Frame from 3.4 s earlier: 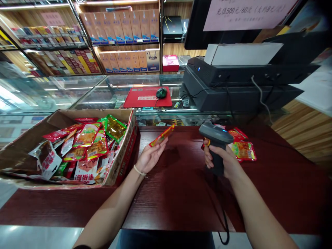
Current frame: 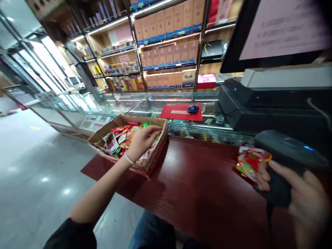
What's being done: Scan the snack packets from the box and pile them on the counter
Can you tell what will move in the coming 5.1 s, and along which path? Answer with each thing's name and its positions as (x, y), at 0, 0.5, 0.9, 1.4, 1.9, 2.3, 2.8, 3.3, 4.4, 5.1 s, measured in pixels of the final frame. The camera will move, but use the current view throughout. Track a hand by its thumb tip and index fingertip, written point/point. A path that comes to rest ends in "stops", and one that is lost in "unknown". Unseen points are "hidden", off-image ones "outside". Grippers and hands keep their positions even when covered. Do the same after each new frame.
black handheld barcode scanner: (284, 163) (172, 130) (170, 130) (184, 131) (254, 160) (244, 163) (242, 162) (244, 163) (222, 168) outside
red and yellow snack packet: (134, 133) (134, 133) (134, 132) (133, 121) (195, 156) (193, 154) (187, 156) (195, 154) (186, 146) (254, 166)
left hand: (159, 133)/(162, 130) (130, 122)/(130, 122) (136, 135)/(133, 132) (135, 121)/(136, 116) (190, 148)/(197, 149) (184, 149)/(193, 149) (187, 149)/(193, 147) (190, 152)/(190, 149) (182, 148)/(181, 144) (248, 160)/(246, 157)
right hand: (275, 163)/(278, 175) (164, 135)/(167, 137) (161, 134)/(166, 136) (175, 135)/(178, 136) (244, 159)/(241, 160) (235, 165)/(234, 166) (235, 165)/(232, 166) (237, 165)/(234, 165) (218, 176)/(218, 168) outside

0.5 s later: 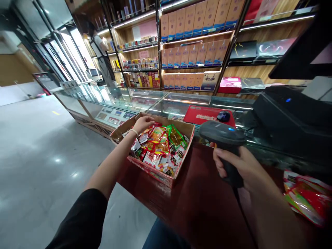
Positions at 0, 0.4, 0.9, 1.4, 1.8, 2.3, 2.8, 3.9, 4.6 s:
black handheld barcode scanner: (226, 145) (218, 143) (244, 150) outside (322, 205) (321, 204) (324, 206) (279, 201) outside
red and yellow snack packet: (157, 133) (157, 134) (166, 124) (238, 177) (228, 172) (223, 173) (233, 173) (220, 160) (331, 210)
left hand: (155, 123)/(154, 122) (159, 137)/(154, 133) (169, 124)/(168, 119) (231, 166)/(239, 168) (217, 164)/(227, 165) (225, 166)/(230, 164) (226, 169)/(225, 164) (213, 161)/(212, 156) (324, 199)/(314, 194)
right hand: (215, 150)/(213, 151) (207, 146)/(208, 149) (231, 153)/(229, 153) outside/(321, 201) (307, 204)/(301, 204) (307, 205)/(299, 203) (310, 206)/(302, 203) (275, 212)/(270, 199) outside

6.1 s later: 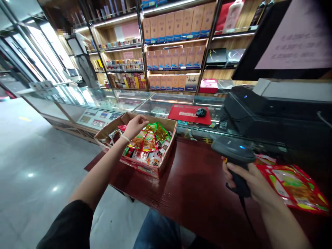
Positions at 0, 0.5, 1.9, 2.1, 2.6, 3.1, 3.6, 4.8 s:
black handheld barcode scanner: (236, 159) (209, 160) (255, 165) (248, 165) (240, 168) (265, 165) outside (329, 173)
red and yellow snack packet: (138, 140) (140, 138) (199, 147) (197, 145) (198, 145) (202, 148) (278, 175) hidden
left hand: (149, 123)/(147, 122) (140, 142)/(144, 132) (199, 150)/(195, 146) (197, 150)/(194, 145) (197, 150)/(194, 145) (203, 152)/(199, 148) (274, 170)/(267, 168) (214, 143)/(212, 141)
right hand: (226, 163)/(230, 172) (203, 162)/(202, 163) (246, 166)/(250, 171) (239, 167)/(243, 171) (232, 171)/(238, 178) (258, 165)/(262, 170) outside (306, 172)/(307, 180)

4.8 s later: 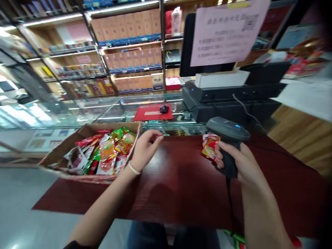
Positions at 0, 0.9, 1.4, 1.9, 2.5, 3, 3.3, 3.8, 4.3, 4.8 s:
black handheld barcode scanner: (228, 140) (172, 149) (191, 143) (191, 150) (191, 153) (275, 142) (308, 152) (306, 151) (223, 134) (163, 134)
red and yellow snack packet: (126, 143) (125, 141) (140, 133) (157, 146) (155, 145) (180, 149) (220, 149) (238, 154) hidden hidden
left hand: (162, 138)/(162, 136) (122, 145)/(121, 138) (143, 135)/(140, 129) (156, 145)/(155, 141) (154, 144)/(152, 141) (180, 148)/(177, 143) (221, 147)/(218, 147) (228, 143)/(231, 140) (144, 135)/(146, 130) (110, 153)/(111, 142)
right hand: (217, 143)/(221, 148) (166, 153)/(172, 156) (184, 147)/(187, 149) (186, 153)/(190, 155) (186, 159)/(191, 160) (263, 139)/(265, 144) (297, 145)/(301, 152) (296, 145)/(292, 150) (216, 134)/(213, 135) (155, 140)/(157, 139)

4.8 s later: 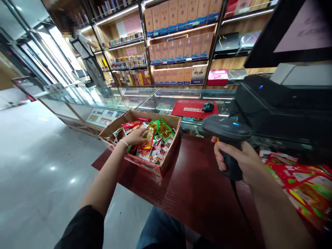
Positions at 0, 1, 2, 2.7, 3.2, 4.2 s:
black handheld barcode scanner: (228, 138) (304, 133) (255, 162) (257, 161) (250, 161) outside
red and yellow snack packet: (147, 139) (216, 129) (207, 142) (204, 141) (202, 140) outside
left hand: (149, 141)/(150, 131) (207, 124)/(204, 122) (204, 155)/(203, 141) (200, 145)/(198, 142) (199, 145)/(197, 141) (328, 187)/(324, 175)
right hand: (216, 143)/(213, 142) (283, 137)/(272, 136) (247, 163)/(244, 165) (248, 163)/(250, 168) (241, 165)/(245, 170) outside

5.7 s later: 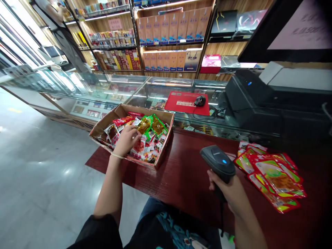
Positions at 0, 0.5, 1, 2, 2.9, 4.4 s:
black handheld barcode scanner: (218, 168) (248, 173) (263, 185) (261, 186) (228, 183) outside
white and red snack packet: (136, 146) (184, 121) (205, 162) (203, 155) (197, 149) (295, 176)
left hand: (139, 135)/(139, 136) (165, 126)/(163, 126) (191, 158)/(189, 154) (198, 153)/(198, 153) (194, 150)/(190, 141) (291, 187)/(304, 187)
right hand: (206, 173)/(211, 177) (233, 175)/(236, 178) (248, 186)/(251, 193) (248, 184)/(251, 193) (224, 191)/(226, 185) outside

